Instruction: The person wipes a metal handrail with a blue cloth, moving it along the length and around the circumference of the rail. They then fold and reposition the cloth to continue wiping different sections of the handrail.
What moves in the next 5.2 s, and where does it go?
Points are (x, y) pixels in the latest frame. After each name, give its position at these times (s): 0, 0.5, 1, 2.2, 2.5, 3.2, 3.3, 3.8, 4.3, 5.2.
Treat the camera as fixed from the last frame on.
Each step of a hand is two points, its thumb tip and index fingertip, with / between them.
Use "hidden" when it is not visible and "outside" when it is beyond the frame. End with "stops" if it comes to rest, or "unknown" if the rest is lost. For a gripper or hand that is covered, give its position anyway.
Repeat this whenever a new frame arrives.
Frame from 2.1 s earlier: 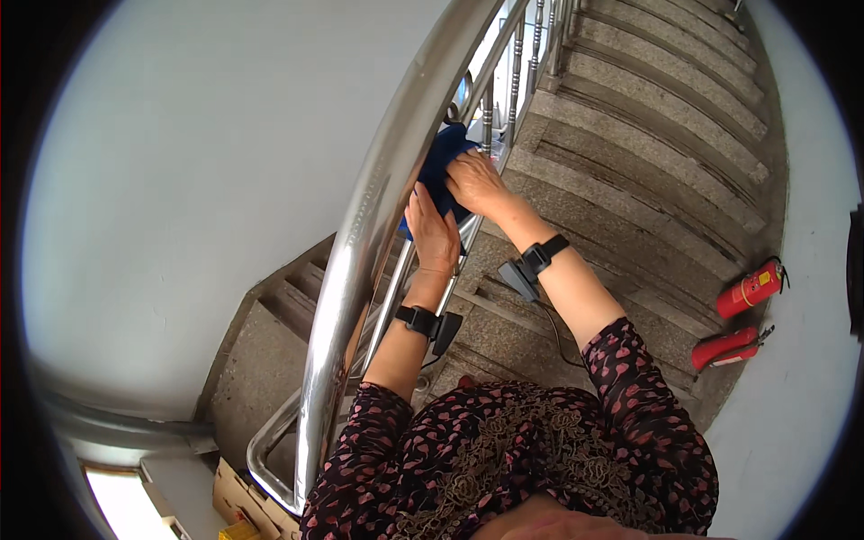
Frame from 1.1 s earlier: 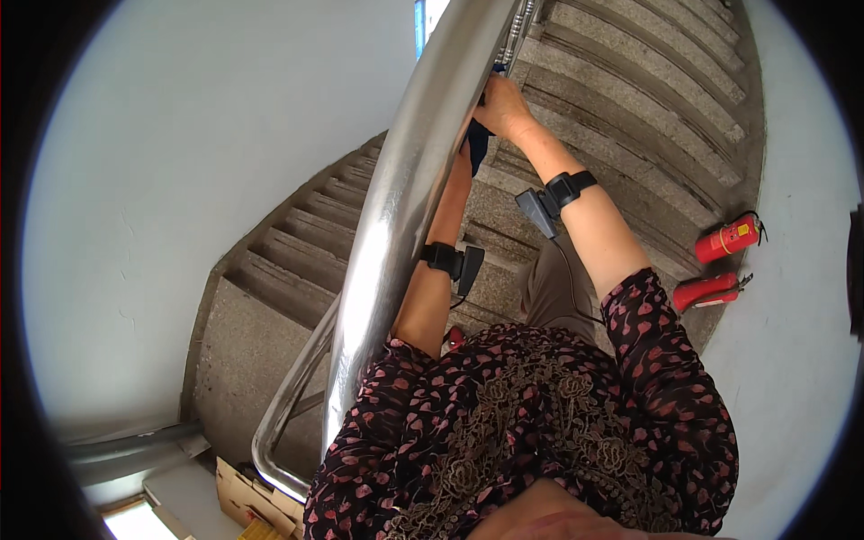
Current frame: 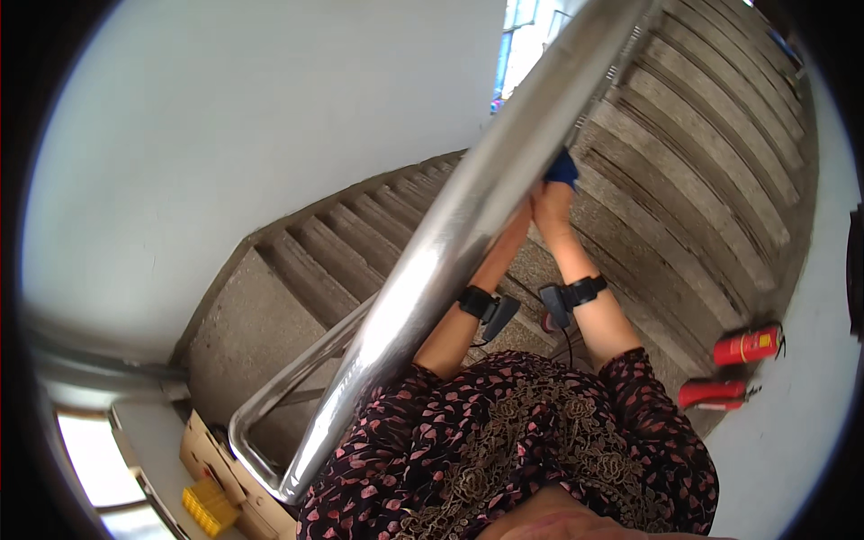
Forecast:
blue cloth: (562, 169) (588, 159) (569, 183) (596, 122) (598, 136) (518, 140) (505, 139) (505, 136) (523, 133) (532, 132)
left hand: (524, 187)/(505, 164) (528, 240)/(514, 213) (531, 216)/(517, 192) (511, 193)/(507, 161) (531, 204)/(507, 168) (541, 189)/(525, 162) (536, 196)/(521, 168) (501, 199)/(490, 181) (500, 234)/(493, 214) (490, 274)/(482, 253)
right hand: (538, 171)/(538, 148) (559, 167)/(562, 154) (546, 183)/(545, 161) (564, 109)/(570, 95) (587, 125)/(589, 110) (503, 155)/(513, 125) (496, 137)/(507, 116) (478, 81)/(505, 79) (480, 83)/(505, 78) (568, 77)/(543, 67)

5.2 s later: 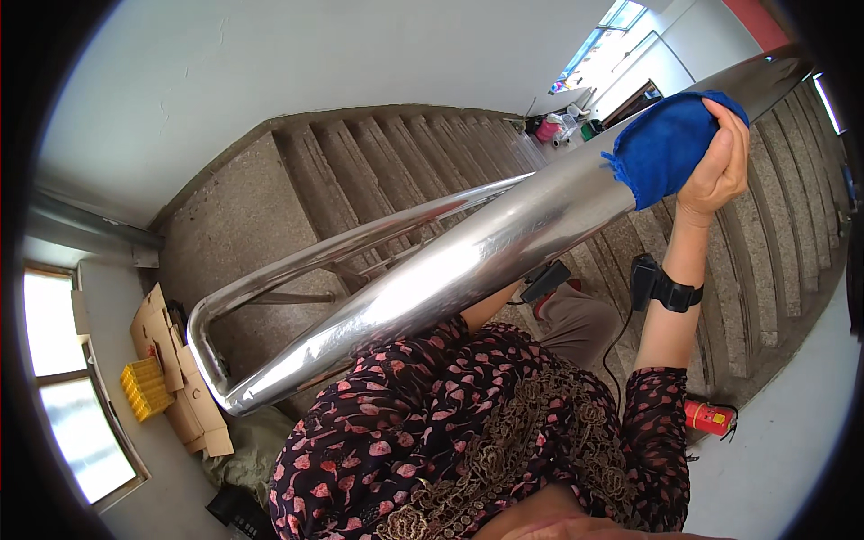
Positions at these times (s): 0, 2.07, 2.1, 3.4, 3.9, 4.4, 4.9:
blue cloth: (664, 146) (633, 218) (634, 218) (626, 214) (621, 203) (603, 215) (511, 166)
left hand: (535, 248)/(532, 223) (543, 267)/(537, 233) (543, 267)/(537, 232) (555, 255)/(544, 213) (569, 181)/(547, 148) (570, 146)/(550, 129) (576, 157)/(561, 140)
right hand: (723, 126)/(702, 100) (600, 175)/(626, 158) (600, 175)/(626, 159) (629, 167)/(618, 149) (602, 176)/(611, 161) (604, 219)/(595, 216) (626, 171)/(633, 168)

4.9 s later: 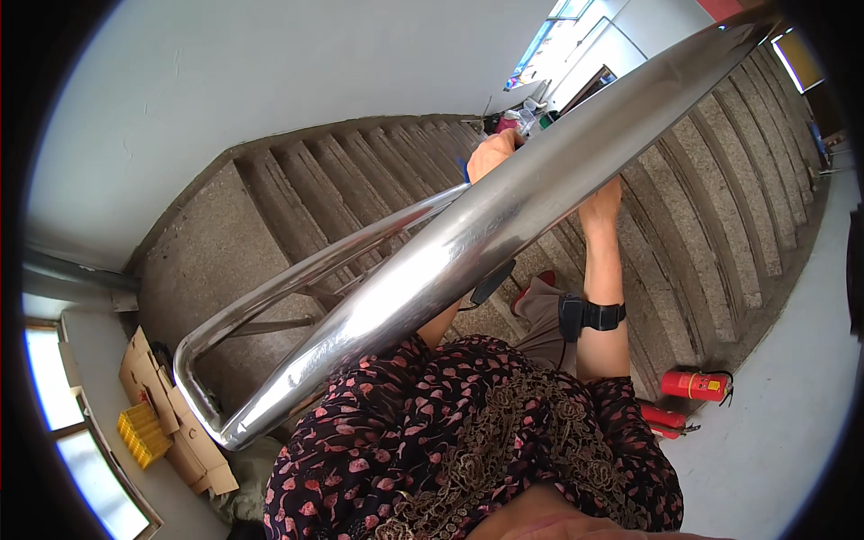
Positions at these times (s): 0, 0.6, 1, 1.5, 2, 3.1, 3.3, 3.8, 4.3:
blue cloth: (466, 170) (617, 181) hidden hidden hidden hidden hidden (546, 185) (535, 191)
left hand: (530, 153)/(514, 138) (513, 221)/(507, 203) (512, 242)/(503, 214) (514, 255)/(505, 218) (533, 235)/(531, 193) (546, 197)/(536, 170) (541, 198)/(530, 170) (530, 188)/(518, 157) (522, 201)/(522, 161)
right hand: (582, 160)/(590, 156) (570, 181)/(583, 180) (555, 172)/(565, 156) (562, 175)/(558, 161) (545, 183)/(553, 168) (564, 168)/(561, 158) (564, 168)/(555, 161) (547, 174)/(545, 163) (530, 193)/(526, 188)

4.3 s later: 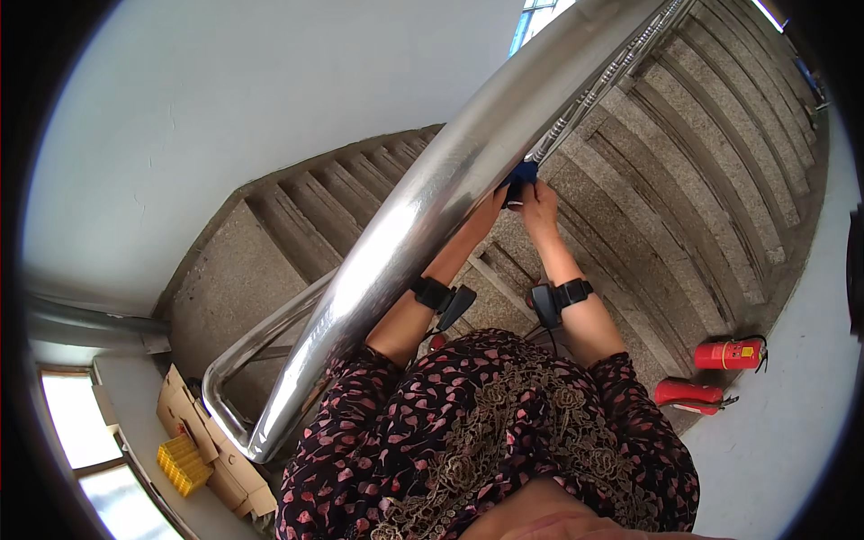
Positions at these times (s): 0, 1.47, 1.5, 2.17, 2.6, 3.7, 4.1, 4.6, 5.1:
blue cloth: (520, 180) (540, 161) (540, 161) (553, 166) (546, 164) (626, 19) (614, 27) (620, 15) (631, 14)
left hand: (504, 192)/(494, 152) (532, 237)/(541, 198) (532, 236)/(540, 196) (539, 255)/(538, 193) (515, 261)/(518, 196) outside outside outside outside
right hand: (518, 183)/(514, 179) (567, 81)/(545, 56) (566, 75)/(545, 53) (576, 43)/(553, 20) (569, 45)/(552, 29) outside outside outside unknown

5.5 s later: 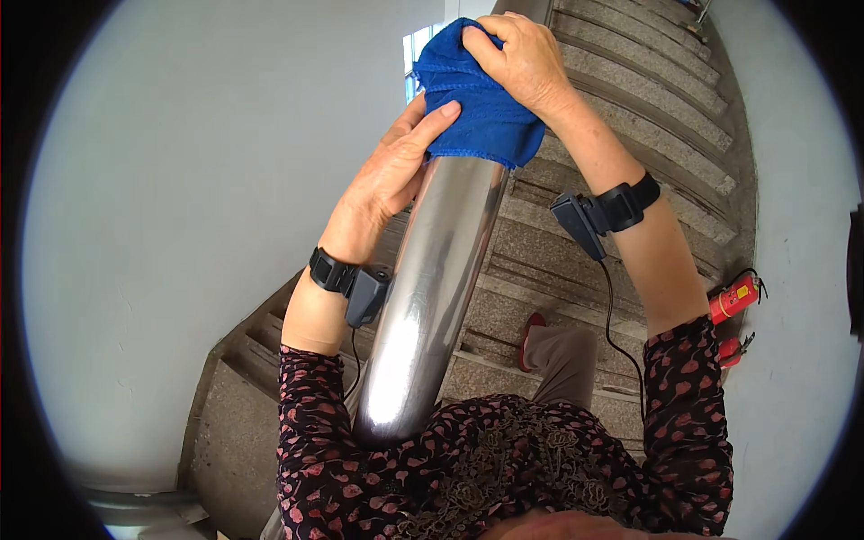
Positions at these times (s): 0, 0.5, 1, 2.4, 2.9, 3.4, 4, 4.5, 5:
blue cloth: (479, 101) (439, 144) (423, 166) (565, 210) (460, 179) (463, 95) (448, 120) (461, 128) (477, 92)
left hand: (458, 99)/(461, 88) (415, 175)/(404, 122) (406, 210)/(381, 126) (389, 183)/(406, 128) (451, 121)/(435, 80) (465, 113)/(453, 89) (440, 134)/(431, 124) (452, 160)/(468, 149) (469, 126)/(484, 125)
right hand: (474, 31)/(480, 32) (461, 72)/(453, 63) (477, 97)/(446, 87) (580, 172)/(558, 165) (530, 101)/(522, 105) (513, 84)/(505, 93) (556, 82)/(540, 93) (529, 111)/(514, 110) (547, 98)/(528, 97)

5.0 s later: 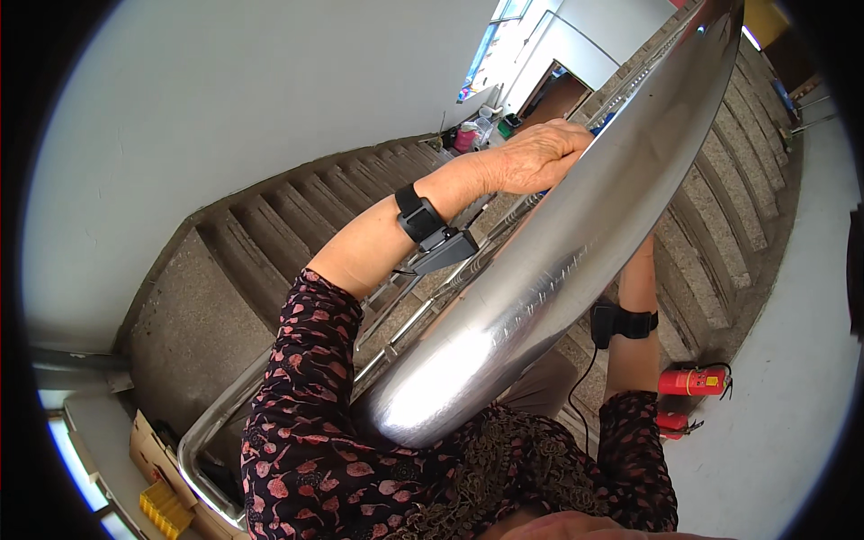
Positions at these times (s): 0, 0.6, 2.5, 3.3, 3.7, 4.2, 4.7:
blue cloth: (601, 126) (588, 131) (585, 138) (578, 139) (576, 139) (692, 224) (674, 127)
left hand: (591, 168)/(596, 165) (576, 174)/(580, 164) (588, 163)/(584, 152) (578, 170)/(573, 129) (572, 174)/(565, 123) (570, 184)/(566, 144) (566, 153)/(563, 125)
right hand: (651, 164)/(633, 148) (622, 179)/(599, 158) (585, 197)/(585, 182) (587, 198)/(585, 182) (600, 195)/(595, 179) (726, 233)/(717, 200) (680, 97)/(691, 71)

